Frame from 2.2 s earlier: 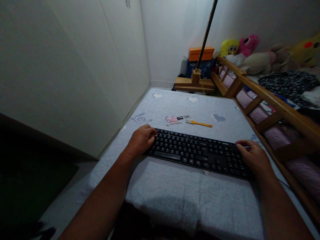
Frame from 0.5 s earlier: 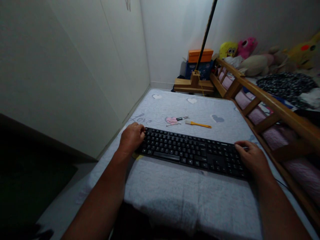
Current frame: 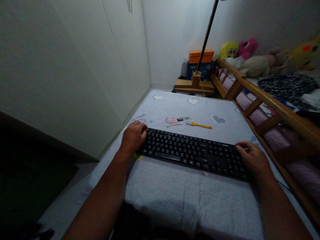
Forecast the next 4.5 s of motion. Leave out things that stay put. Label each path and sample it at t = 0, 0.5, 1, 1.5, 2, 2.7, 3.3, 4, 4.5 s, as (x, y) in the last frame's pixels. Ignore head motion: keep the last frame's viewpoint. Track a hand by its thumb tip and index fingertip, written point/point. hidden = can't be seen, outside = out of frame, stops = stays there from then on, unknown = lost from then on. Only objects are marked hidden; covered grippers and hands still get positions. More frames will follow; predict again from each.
small orange cloth: hidden hidden (158, 137) hidden hidden hidden hidden hidden (176, 148)
left hand: (144, 131)/(147, 131) (156, 138)/(160, 139) (154, 138)/(158, 139) (148, 136)/(151, 136) (166, 142)/(171, 144) (167, 145)/(171, 148) (157, 142)/(160, 145) (148, 139)/(149, 141) (168, 147)/(174, 150)

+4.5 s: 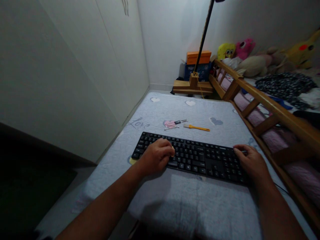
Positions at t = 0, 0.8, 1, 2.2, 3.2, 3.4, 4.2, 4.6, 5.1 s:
small orange cloth: (173, 153) hidden hidden hidden (193, 156) (192, 155) (199, 122) (197, 126) (198, 126)
left hand: (164, 153)/(170, 155) (150, 154)/(154, 157) (141, 151)/(146, 153) (158, 133)/(162, 135) (184, 158)/(191, 163) (186, 155)/(191, 160) (151, 129)/(151, 130) (149, 126)/(149, 129) (148, 125)/(148, 129)
right hand: (234, 149)/(233, 149) (235, 149)/(234, 149) (235, 149)/(234, 149) (238, 148)/(236, 148) (195, 159)/(192, 150) (193, 157)/(191, 157) (205, 124)/(205, 125) (204, 128)/(201, 128) (177, 125)/(175, 126)

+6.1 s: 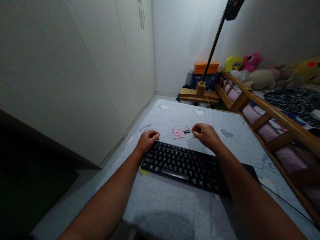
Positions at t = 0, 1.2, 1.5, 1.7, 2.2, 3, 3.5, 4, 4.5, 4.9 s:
cotton swab: (190, 129) (233, 159) (231, 158) (229, 157) (226, 157) stops
right hand: (194, 132)/(192, 134) (234, 158)/(234, 158) (231, 158)/(227, 158) (229, 158)/(225, 159) (226, 158)/(221, 159) (226, 158)/(223, 160) (226, 157)/(223, 158) (227, 158)/(223, 160) (227, 158)/(223, 159) (226, 156)/(222, 157)

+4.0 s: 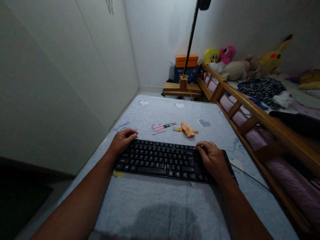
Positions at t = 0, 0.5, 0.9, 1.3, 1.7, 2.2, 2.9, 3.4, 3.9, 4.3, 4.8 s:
cotton swab: (199, 146) (199, 145) (198, 145) (199, 144) (201, 144) (199, 144) (203, 144) (202, 144) (207, 144) stops
right hand: (199, 147)/(196, 149) (199, 146)/(196, 148) (198, 145)/(195, 147) (199, 143)/(197, 146) (201, 143)/(198, 146) (199, 143)/(196, 146) (203, 144)/(201, 147) (202, 144)/(200, 146) (206, 143)/(204, 145) stops

